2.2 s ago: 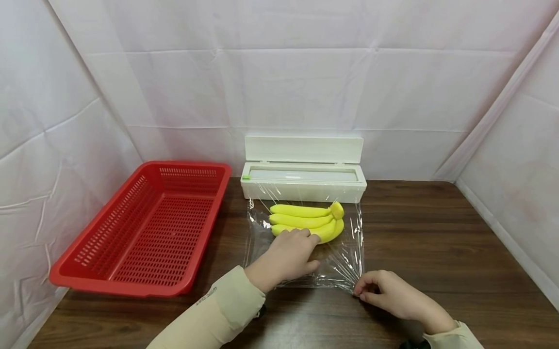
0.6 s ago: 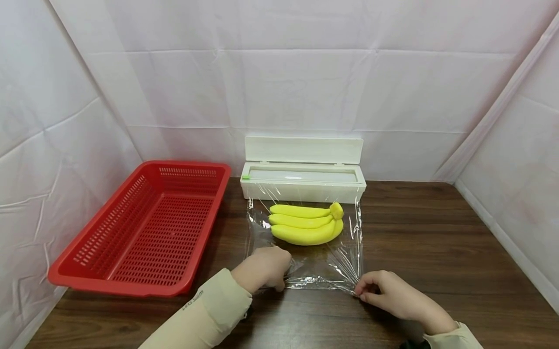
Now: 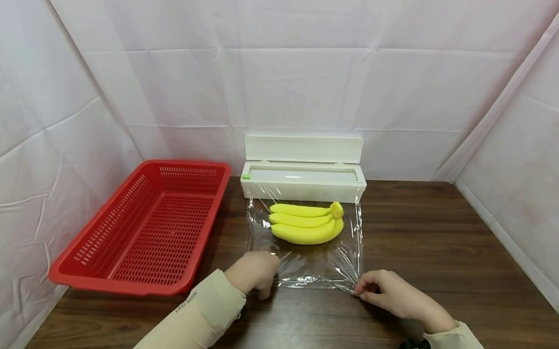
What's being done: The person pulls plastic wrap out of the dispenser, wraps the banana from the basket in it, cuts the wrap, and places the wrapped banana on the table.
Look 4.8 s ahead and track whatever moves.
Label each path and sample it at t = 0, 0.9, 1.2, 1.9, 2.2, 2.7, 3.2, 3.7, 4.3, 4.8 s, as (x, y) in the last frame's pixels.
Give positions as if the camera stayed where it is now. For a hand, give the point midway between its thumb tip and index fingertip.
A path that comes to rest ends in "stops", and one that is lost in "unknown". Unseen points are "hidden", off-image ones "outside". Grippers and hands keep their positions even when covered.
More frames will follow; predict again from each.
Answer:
clear plastic wrap sheet: (304, 247) (304, 246) (304, 246) (305, 244) (304, 241) (305, 231) (305, 225) stops
left hand: (269, 284) (260, 285) (260, 279) (258, 266) (256, 260) (258, 246) (260, 229) (262, 219) stops
right hand: (361, 291) (363, 289) (364, 288) (368, 278) (369, 270) (375, 252) (374, 237) (369, 227) (365, 223) (362, 226)

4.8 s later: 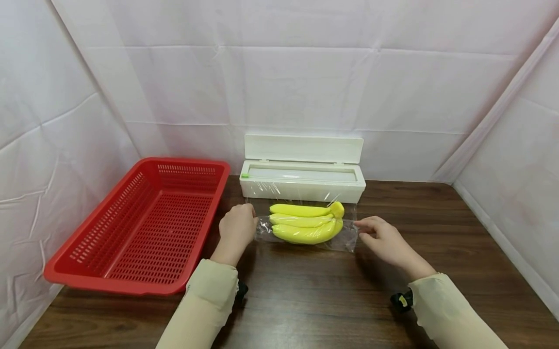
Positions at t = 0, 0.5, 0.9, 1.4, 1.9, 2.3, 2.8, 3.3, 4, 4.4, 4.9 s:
clear plastic wrap sheet: (305, 222) (305, 222) (305, 222) (305, 222) (305, 222) (305, 221) (304, 220) (306, 218) (305, 216) (304, 213) (303, 211)
left hand: (264, 217) (266, 220) (262, 223) (268, 212) (286, 218) (307, 235) (312, 237) (311, 229) (308, 226) (308, 222) (308, 219)
right hand: (361, 226) (362, 228) (364, 228) (361, 223) (348, 230) (334, 236) (320, 236) (319, 232) (316, 227) (313, 223) (313, 221)

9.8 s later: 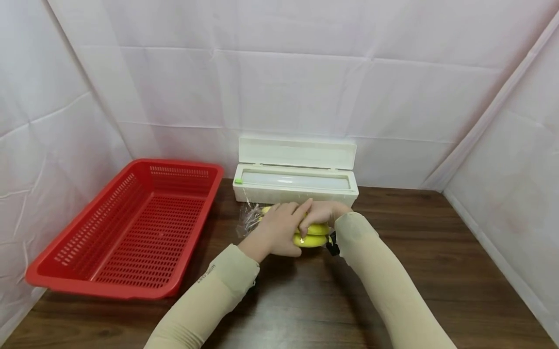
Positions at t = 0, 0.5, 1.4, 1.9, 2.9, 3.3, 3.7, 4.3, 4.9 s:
yellow banana bunch: (298, 227) (299, 225) (297, 222) (298, 220) (294, 220) (293, 221) (293, 219) (297, 216) (299, 215)
left hand: (311, 222) (308, 222) (304, 222) (303, 217) (300, 216) (299, 218) (299, 217) (305, 211) (303, 213)
right hand: (303, 229) (303, 226) (305, 217) (304, 219) (302, 216) (300, 218) (297, 218) (297, 213) (299, 208)

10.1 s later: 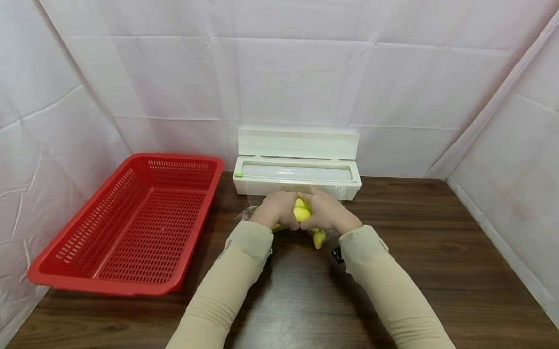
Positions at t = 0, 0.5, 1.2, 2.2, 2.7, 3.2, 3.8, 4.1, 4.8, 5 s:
left hand: (303, 214) (301, 219) (301, 219) (307, 208) (305, 207) (298, 191) (287, 185) (282, 186) (255, 181) (252, 180)
right hand: (306, 207) (309, 214) (308, 214) (305, 213) (305, 213) (305, 210) (304, 200) (303, 197) (288, 185) (282, 183)

